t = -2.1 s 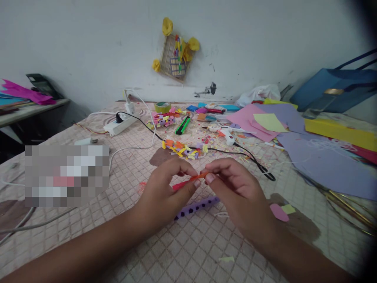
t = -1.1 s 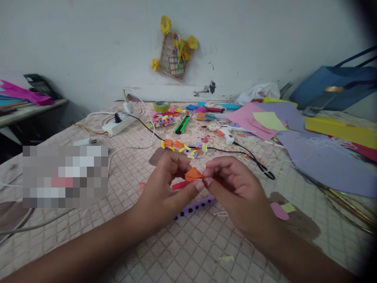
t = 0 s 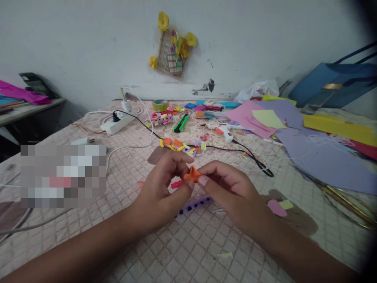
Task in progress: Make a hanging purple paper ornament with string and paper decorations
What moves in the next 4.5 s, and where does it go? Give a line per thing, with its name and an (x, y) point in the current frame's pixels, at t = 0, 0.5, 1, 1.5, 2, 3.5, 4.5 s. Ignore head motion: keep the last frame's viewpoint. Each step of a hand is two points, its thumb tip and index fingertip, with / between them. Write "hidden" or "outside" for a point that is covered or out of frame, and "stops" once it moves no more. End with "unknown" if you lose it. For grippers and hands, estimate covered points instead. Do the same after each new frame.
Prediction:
orange paper flower cutout: (192, 175) (187, 173) (190, 175) (194, 171) (195, 175) (201, 172) (199, 173)
left hand: (192, 182)/(193, 164) (192, 180)/(191, 160) (194, 185)/(194, 170) (189, 171)/(189, 166) (190, 170)/(198, 169) (186, 176)/(198, 162) (185, 174)/(189, 158)
right hand: (197, 179)/(194, 182) (197, 180)/(194, 181) (194, 183)/(194, 181) (199, 180)/(198, 183) (199, 179)/(203, 185) (213, 173)/(215, 177) (210, 172)/(211, 176)

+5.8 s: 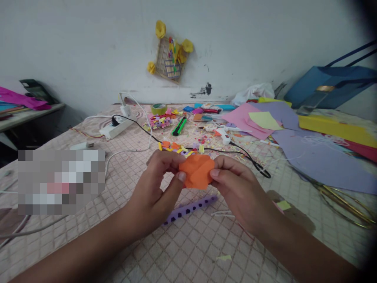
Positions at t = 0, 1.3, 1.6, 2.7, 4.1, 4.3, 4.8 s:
orange paper flower cutout: (197, 171) (200, 172) (200, 177) (192, 181) (194, 176) (193, 177) (191, 179)
left hand: (184, 177)/(185, 163) (182, 182)/(187, 172) (187, 184)/(193, 173) (190, 186)/(193, 180) (192, 184)/(192, 181) (191, 184)/(191, 179) (189, 185)/(196, 182)
right hand: (208, 172)/(213, 179) (207, 170)/(210, 176) (202, 177)/(205, 181) (194, 187)/(195, 187) (199, 178)/(202, 177) stops

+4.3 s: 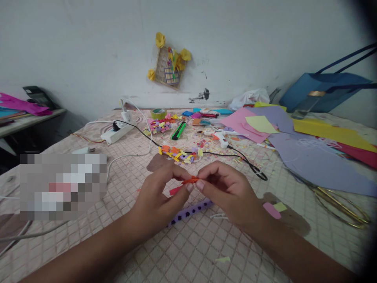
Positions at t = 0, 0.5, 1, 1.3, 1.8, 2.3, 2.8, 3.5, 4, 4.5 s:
orange paper flower cutout: (192, 180) (190, 182) (189, 182) (191, 182) (191, 182) (192, 183) (198, 183) (199, 184) (197, 183) (196, 182)
left hand: (190, 187)/(191, 183) (189, 188)/(195, 185) (190, 188)/(192, 183) (189, 187)/(190, 184) (191, 188)/(190, 184) (191, 189)/(191, 184) (190, 188)/(198, 185) (188, 188)/(199, 185) (189, 190)/(200, 184) (189, 189)/(195, 184)
right hand: (197, 182)/(200, 183) (197, 183)/(201, 183) (196, 183)/(200, 184) (198, 183)/(199, 183) (198, 183)/(199, 183) (198, 182)/(199, 183) (199, 178)/(197, 181) (200, 179)/(197, 179) (197, 187)/(198, 180) (196, 191)/(201, 184)

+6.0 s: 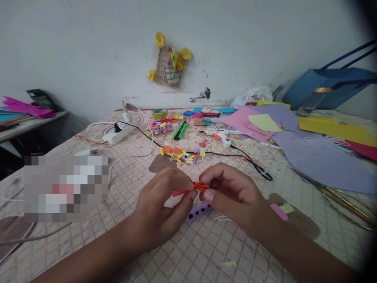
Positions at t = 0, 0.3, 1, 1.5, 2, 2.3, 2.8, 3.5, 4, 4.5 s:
right hand: (202, 194)/(204, 188) (205, 188)/(204, 186) (200, 196)/(203, 190) (200, 196)/(205, 190) (204, 194)/(205, 187) (203, 195)/(205, 189) (201, 195)/(204, 189) (200, 197)/(203, 190) (196, 200)/(202, 193) (198, 194)/(200, 180)

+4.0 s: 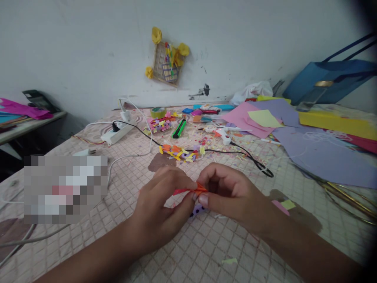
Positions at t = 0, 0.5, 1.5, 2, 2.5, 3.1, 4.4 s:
orange paper flower cutout: (200, 189) (196, 185) (196, 182) (198, 181) (198, 177) (198, 175) (198, 183)
left hand: (192, 195)/(199, 191) (191, 192)/(197, 185) (194, 190)/(199, 181) (187, 182)/(196, 179) (192, 182)/(195, 180) (191, 180)/(193, 178) (198, 183)/(200, 188)
right hand: (195, 199)/(202, 192) (198, 193)/(199, 179) (204, 186)/(200, 182) (205, 186)/(194, 183) (203, 184)/(197, 175) (201, 181)/(199, 180) (202, 186)/(200, 187)

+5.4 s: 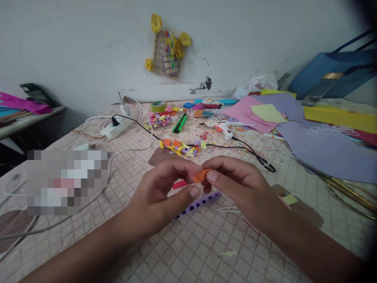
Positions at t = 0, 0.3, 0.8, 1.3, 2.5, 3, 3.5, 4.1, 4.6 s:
left hand: (200, 191)/(202, 174) (197, 186)/(199, 177) (195, 180)/(191, 177) (193, 169)/(191, 175) (198, 186)/(202, 173) (197, 180)/(198, 181) (196, 180)/(198, 189) (192, 175)/(191, 182) (200, 175)/(200, 183)
right hand: (205, 174)/(198, 176) (202, 177)/(197, 190) (206, 173)/(199, 189) (203, 189)/(195, 184) (206, 181)/(201, 167) (210, 175)/(201, 172) (203, 179)/(205, 190) (210, 175)/(202, 168) (204, 185)/(201, 177)

